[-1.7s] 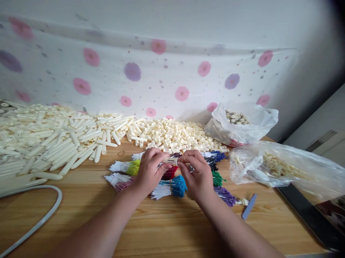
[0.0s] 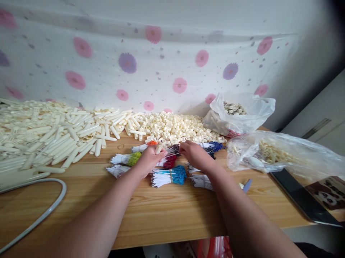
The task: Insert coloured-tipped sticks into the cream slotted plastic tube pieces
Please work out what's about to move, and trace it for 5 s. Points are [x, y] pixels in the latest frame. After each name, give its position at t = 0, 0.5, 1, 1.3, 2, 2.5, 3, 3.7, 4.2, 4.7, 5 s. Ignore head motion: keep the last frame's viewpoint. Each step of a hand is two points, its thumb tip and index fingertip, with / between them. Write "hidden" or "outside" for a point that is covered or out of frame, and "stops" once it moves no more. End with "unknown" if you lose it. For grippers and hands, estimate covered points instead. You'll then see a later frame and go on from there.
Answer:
cream slotted plastic tube: [159, 149] [162, 150] [158, 148] [156, 151] [161, 157] [167, 150] [170, 149] [168, 147] [160, 148] [154, 147] [142, 141]
brown-tipped stick: [172, 153] [170, 155] [169, 156] [183, 144] [175, 157] [174, 151] hidden hidden hidden hidden hidden
left hand: [168, 151]/[165, 156] [174, 158]/[171, 162] [172, 153]/[170, 159] [166, 148]/[165, 151] [171, 153]/[170, 154] [168, 155]/[172, 142] [167, 152]/[168, 144] [166, 149]/[166, 143] [167, 149]/[162, 151] [168, 150]/[164, 157] [157, 141]/[156, 147]
right hand: [182, 152]/[180, 154] [174, 158]/[174, 155] [176, 151]/[177, 153] [198, 146]/[198, 146] [179, 163]/[175, 161] [180, 152]/[177, 151] [179, 150]/[176, 151] [177, 149]/[175, 150] unknown

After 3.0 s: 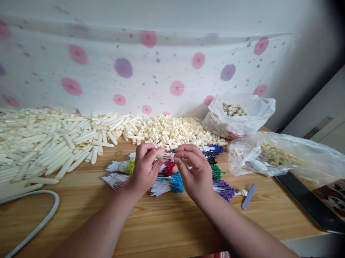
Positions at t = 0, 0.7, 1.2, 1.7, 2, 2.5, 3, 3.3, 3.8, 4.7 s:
cream slotted plastic tube: [167, 156] [166, 154] [157, 155] [151, 154] [138, 149] [156, 160] [162, 159] [159, 160] [157, 167] [172, 164]
light-blue-tipped stick: hidden hidden hidden hidden hidden [162, 174] [172, 167] [174, 167] [195, 191] hidden
left hand: [164, 160]/[166, 150] [164, 157]/[164, 149] [164, 157]/[160, 158] [165, 157]/[161, 164] [154, 148]/[153, 154] [160, 166]/[151, 168] [174, 166]/[172, 171] [176, 166]/[175, 171] [169, 160]/[169, 164] [170, 168]/[176, 154]

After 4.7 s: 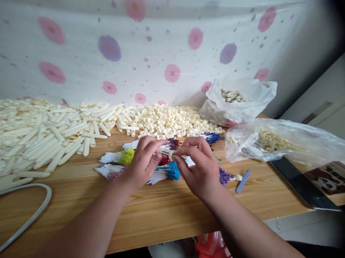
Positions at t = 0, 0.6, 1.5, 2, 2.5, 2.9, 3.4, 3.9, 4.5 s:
cream slotted plastic tube: [165, 153] [164, 149] [206, 162] [207, 170] [207, 166] [196, 154] [200, 162] [203, 168] [211, 165]
purple-tipped stick: hidden hidden hidden hidden [209, 185] [207, 170] [220, 177] [308, 209] [246, 174]
left hand: [162, 157]/[170, 142] [160, 152]/[161, 143] [217, 172]/[213, 178] [216, 178]/[211, 184] [216, 175]/[210, 178] [212, 165]/[207, 175] [224, 175]/[216, 179] [213, 167]/[213, 168] [222, 181]/[216, 159]
right hand: [177, 155]/[174, 156] [179, 150]/[173, 150] [224, 171]/[223, 174] [225, 170]/[224, 173] [225, 173]/[222, 178] [223, 161]/[216, 158] [229, 170]/[226, 171] unknown

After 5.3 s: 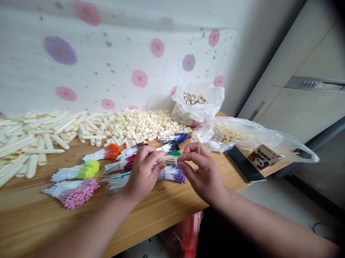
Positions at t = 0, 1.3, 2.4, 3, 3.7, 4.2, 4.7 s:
cream slotted plastic tube: [168, 160] [165, 164] [160, 161] [157, 171] [161, 171] [168, 164] [167, 161]
green-tipped stick: hidden [178, 156] [168, 172] [175, 192] [171, 173] hidden hidden
left hand: [166, 164]/[167, 155] [157, 166]/[166, 163] [171, 167]/[170, 171] [167, 166]/[169, 169] [170, 172]/[169, 161] [166, 169]/[170, 156] [166, 164]/[166, 155]
right hand: [180, 163]/[177, 165] [189, 151]/[186, 155] [176, 163]/[175, 163] [196, 211]/[181, 222] [181, 180]/[172, 178] [181, 165]/[179, 168] [182, 162]/[174, 163]

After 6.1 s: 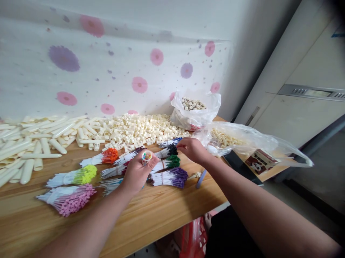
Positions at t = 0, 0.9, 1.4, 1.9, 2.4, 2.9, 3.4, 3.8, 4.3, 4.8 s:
cream slotted plastic tube: [146, 157] [161, 162] [156, 164] [148, 162] [148, 168] [151, 171] [152, 173] [158, 165] [161, 164] [160, 161]
black-tipped stick: hidden [173, 146] [163, 180] [161, 173] [165, 163] [171, 186] [158, 180] [163, 168] hidden hidden
left hand: [157, 156]/[154, 161] [150, 165]/[161, 160] [172, 172]/[170, 179] [167, 167]/[166, 174] [166, 166]/[165, 171] [160, 163]/[161, 169] [161, 164]/[160, 172] [166, 174]/[163, 160] [160, 169]/[163, 160] [159, 166]/[158, 157]
right hand: [180, 146]/[177, 148] [183, 141]/[181, 144] [174, 167]/[171, 173] [173, 160]/[168, 158] [177, 164]/[178, 165] [185, 199]/[174, 209] [172, 190]/[157, 197] [171, 167]/[163, 168] [172, 165]/[168, 168] [170, 165]/[165, 168]

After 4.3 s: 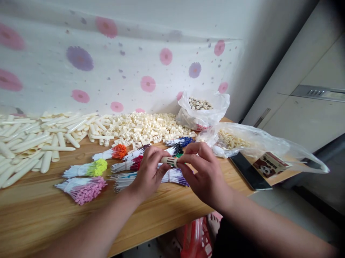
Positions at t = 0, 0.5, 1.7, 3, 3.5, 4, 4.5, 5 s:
cream slotted plastic tube: [170, 161] [168, 158] [162, 148] [163, 148] [162, 148] [156, 153] [156, 157] [154, 160]
dark-blue-tipped stick: hidden hidden hidden hidden [184, 139] [171, 158] [168, 163] [178, 149]
left hand: [170, 166]/[172, 158] [169, 163]/[167, 155] [160, 151]/[162, 156] [161, 152]/[163, 153] [161, 151]/[161, 155] [167, 156]/[166, 161] [170, 161]/[170, 168] [163, 154]/[164, 157]
right hand: [182, 162]/[177, 164] [179, 162]/[174, 165] [186, 142]/[186, 142] [190, 141]/[187, 141] [188, 140]/[190, 138] [185, 148]/[181, 152] [177, 158]/[175, 155] [198, 147]/[195, 145]

